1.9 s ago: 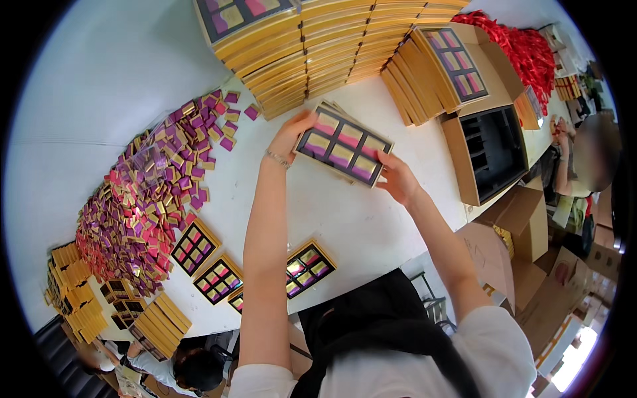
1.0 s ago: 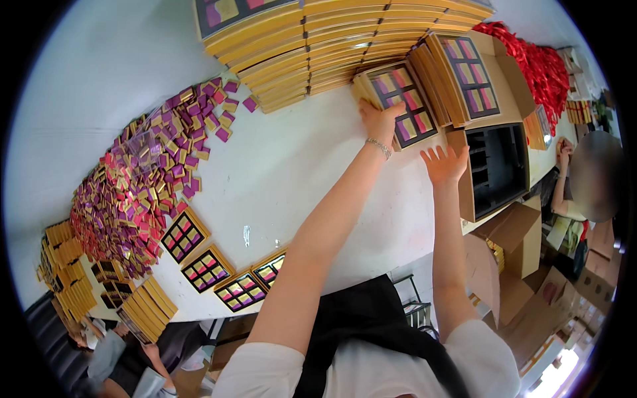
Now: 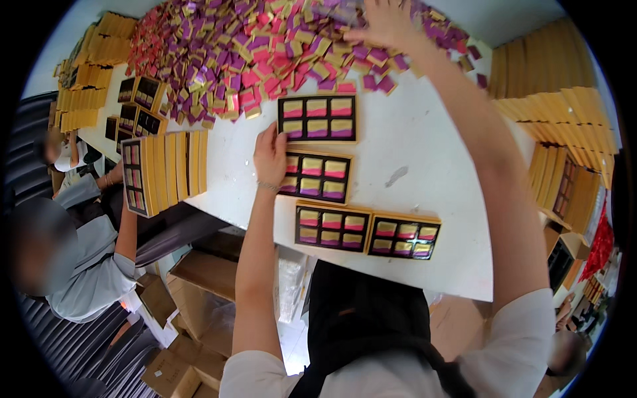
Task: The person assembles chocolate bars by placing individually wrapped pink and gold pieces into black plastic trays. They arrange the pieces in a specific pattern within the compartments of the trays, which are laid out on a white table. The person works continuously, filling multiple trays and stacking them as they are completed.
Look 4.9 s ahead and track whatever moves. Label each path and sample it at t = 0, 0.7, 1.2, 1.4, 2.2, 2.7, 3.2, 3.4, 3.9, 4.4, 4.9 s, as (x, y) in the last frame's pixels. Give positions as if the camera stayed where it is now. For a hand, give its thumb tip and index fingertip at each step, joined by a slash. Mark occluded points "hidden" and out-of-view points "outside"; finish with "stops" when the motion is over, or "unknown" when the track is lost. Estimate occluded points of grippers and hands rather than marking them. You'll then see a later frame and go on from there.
filled gold chocolate tray: (315, 176) (384, 172) (435, 170) (435, 170) (413, 172) (446, 179) (466, 187) stops
filled gold chocolate tray: (318, 118) (318, 118) (318, 118) (318, 118) (318, 118) (318, 118) (318, 118) (318, 118) (320, 116) (326, 122) (467, 197)
clear plastic lid: (340, 14) (393, 158) (448, 201) (455, 177) (418, 169) (449, 177) (465, 187) (465, 187) (465, 187) (465, 187) hidden
clear plastic lid: hidden hidden hidden hidden hidden hidden (337, 63) (321, 111) (318, 116) (326, 121) (468, 196)
left hand: (282, 135)/(276, 123) (346, 165)/(343, 159) (404, 192)/(412, 162) (405, 180)/(402, 173) (381, 161)/(378, 149) (414, 174)/(410, 153) (259, 127)/(253, 117) (265, 116)/(271, 111) (284, 111)/(282, 106) (290, 122)/(280, 112) (443, 202)/(429, 176)
right hand: (344, 35)/outside (415, 202)/(420, 148) (469, 251)/(441, 207) (471, 231)/(464, 167) (419, 203)/(422, 156) (418, 92)/(439, 41) (375, 101)/(360, 41) (347, 139)/(333, 84) (342, 138)/(327, 90) (345, 144)/(330, 96) (469, 223)/(486, 176)

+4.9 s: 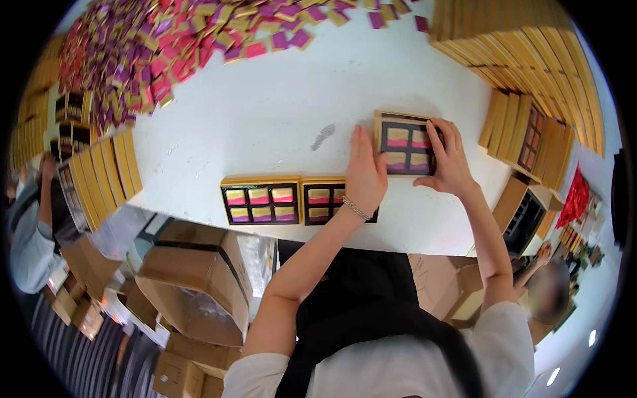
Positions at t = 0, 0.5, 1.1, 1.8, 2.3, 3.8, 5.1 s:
filled gold chocolate tray: (406, 135) (412, 149) (423, 131) (423, 131) (423, 131) (423, 131) hidden
filled gold chocolate tray: (409, 148) (413, 146) (432, 124) (432, 124) (432, 124) (432, 124) hidden
filled gold chocolate tray: (338, 201) (338, 201) (338, 201) (338, 201) (338, 201) (339, 195) (468, 161)
clear plastic lid: (409, 148) (416, 147) (433, 125) (433, 125) (433, 125) (433, 125) hidden
clear plastic lid: hidden hidden hidden (205, 291) (213, 281) (341, 190) (466, 159)
left hand: (381, 157)/(361, 132) (383, 137)/(378, 120) (261, 254)/(228, 240) (214, 300)/(212, 300) (215, 290)/(221, 294) (310, 201)/(307, 193) (460, 161)/(447, 131)
right hand: (417, 176)/(427, 123) (440, 157)/(440, 141) (454, 164)/(475, 152) (286, 268)/(264, 262) (290, 278)/(271, 272) (363, 217)/(351, 175) (482, 189)/(483, 170)

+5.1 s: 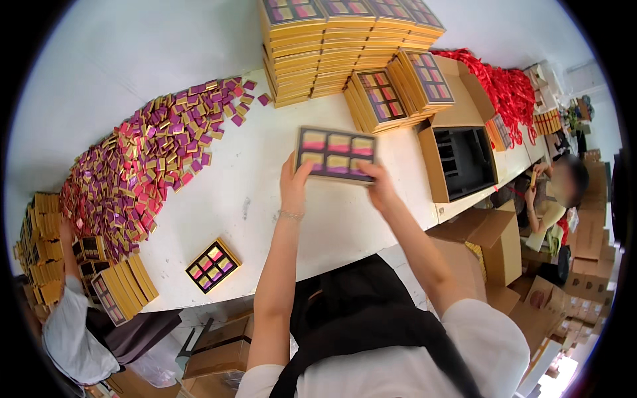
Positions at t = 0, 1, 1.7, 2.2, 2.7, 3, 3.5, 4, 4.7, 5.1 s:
filled gold chocolate tray: (336, 155) (382, 95) stops
filled gold chocolate tray: (213, 266) (213, 266) (213, 266) (213, 266) (213, 266) (215, 264) (219, 262) (179, 267) (125, 279) hidden
clear plastic lid: (336, 155) (382, 95) stops
clear plastic lid: hidden hidden (232, 363) (227, 387) (220, 318) (213, 264) (220, 261) (178, 265) hidden hidden
tall stack of filled chocolate boxes: (123, 290) (123, 290) (123, 290) (123, 290) (123, 290) (123, 290) (123, 290) (123, 290) (133, 292) (221, 261)
left hand: (313, 161)/(305, 150) (351, 213)/(339, 201) (237, 355)/(230, 360) (232, 386)/(228, 388) (228, 349)/(212, 336) (192, 277)/(190, 271) (204, 272)/(194, 269) (113, 323)/(110, 316) (128, 281)/(138, 269) (207, 248)/(220, 240)
right hand: (363, 163)/(363, 151) (448, 59)/(436, 62) (284, 263)/(282, 237) (275, 323)/(259, 304) (256, 318)/(214, 298) (244, 263)/(205, 249) (241, 269)/(203, 253) (197, 292)/(176, 249) (143, 309)/(135, 271) (226, 293)/(237, 248)

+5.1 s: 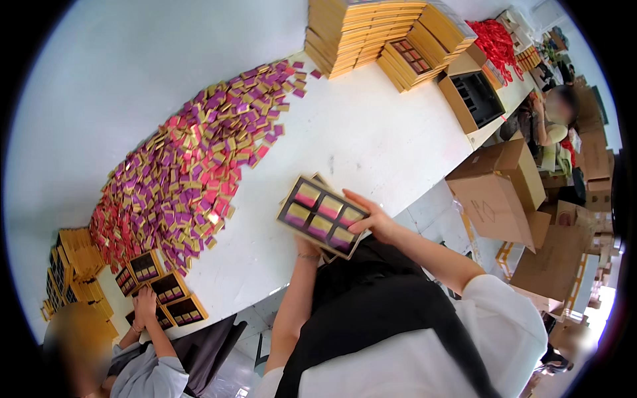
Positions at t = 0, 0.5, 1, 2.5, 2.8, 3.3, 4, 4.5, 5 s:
tall stack of filled chocolate boxes: (321, 217) (399, 88) (413, 70) (418, 33) (419, 30) (425, 34) (420, 46) stops
left hand: (297, 214)/(307, 204) (367, 92)/(381, 89) (387, 77)/(395, 74) (381, 64)/(387, 66) (379, 66)/(389, 70) (385, 66)/(384, 76) (354, 313)/(343, 321) (325, 310)/(313, 313) (216, 296)/(208, 296)
right hand: (350, 231)/(342, 193) (430, 87)/(409, 95) (425, 75)/(403, 86) (440, 70)/(421, 65) (429, 72)/(406, 63) (428, 71)/(408, 68) (355, 203)/(344, 206) outside outside

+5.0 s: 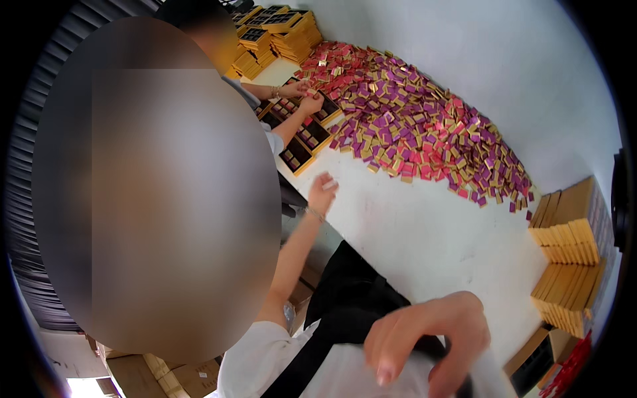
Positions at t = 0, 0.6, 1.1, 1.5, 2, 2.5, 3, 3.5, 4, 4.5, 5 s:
stack of empty black and gold trays: (294, 36) (294, 36) (294, 36) (294, 36) (312, 34) (317, 34) (318, 34) (418, 139) (523, 240) (528, 243) (518, 248)
left hand: (340, 180)/(335, 172) (262, 37)/(262, 51) (263, 34)/(264, 41) (279, 51)/(289, 52) (297, 50)/(309, 48) (298, 52)/(312, 50) (306, 57)/(324, 58) (410, 142)/(431, 151) (484, 222)/(500, 228) (510, 186)/(502, 183) (550, 216)/(542, 203)
right hand: (430, 372)/(417, 375) (385, 116)/(385, 105) (333, 59)/(333, 52) (301, 30)/(299, 15) (299, 21)/(311, 9) (304, 17)/(315, 8) (304, 18)/(311, 3) (399, 131)/(432, 102) (529, 256)/(553, 244) (528, 263)/(551, 247) (554, 285)/(542, 264)

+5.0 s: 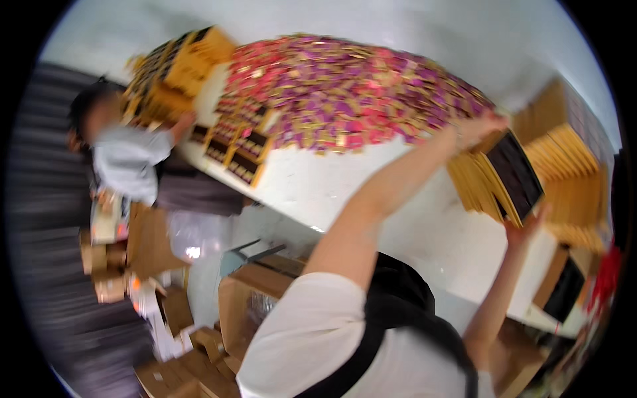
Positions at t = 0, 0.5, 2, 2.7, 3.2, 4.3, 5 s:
stack of empty black and gold trays: (496, 177) (498, 196) (485, 175) (485, 175) (485, 175) (485, 175) hidden
short stack of empty black and gold trays: hidden hidden (465, 270) (477, 234) stops
empty black and gold tray: hidden hidden (414, 229) (421, 218) stops
tall stack of empty black and gold trays: hidden hidden (193, 111) (193, 111) (193, 111) (346, 244) (570, 245)
left hand: (514, 133)/(502, 121) (488, 143)/(489, 148) (423, 253)/(435, 223) (366, 219)/(358, 207) (223, 201)/(229, 201) (335, 192)/(352, 198) (549, 189)/(547, 200)
right hand: (550, 203)/(530, 185) (550, 216)/(531, 195) (481, 273)/(483, 261) (499, 225)/(515, 214) (319, 127)/(322, 109) (389, 243)/(385, 234) (538, 271)/(533, 258)

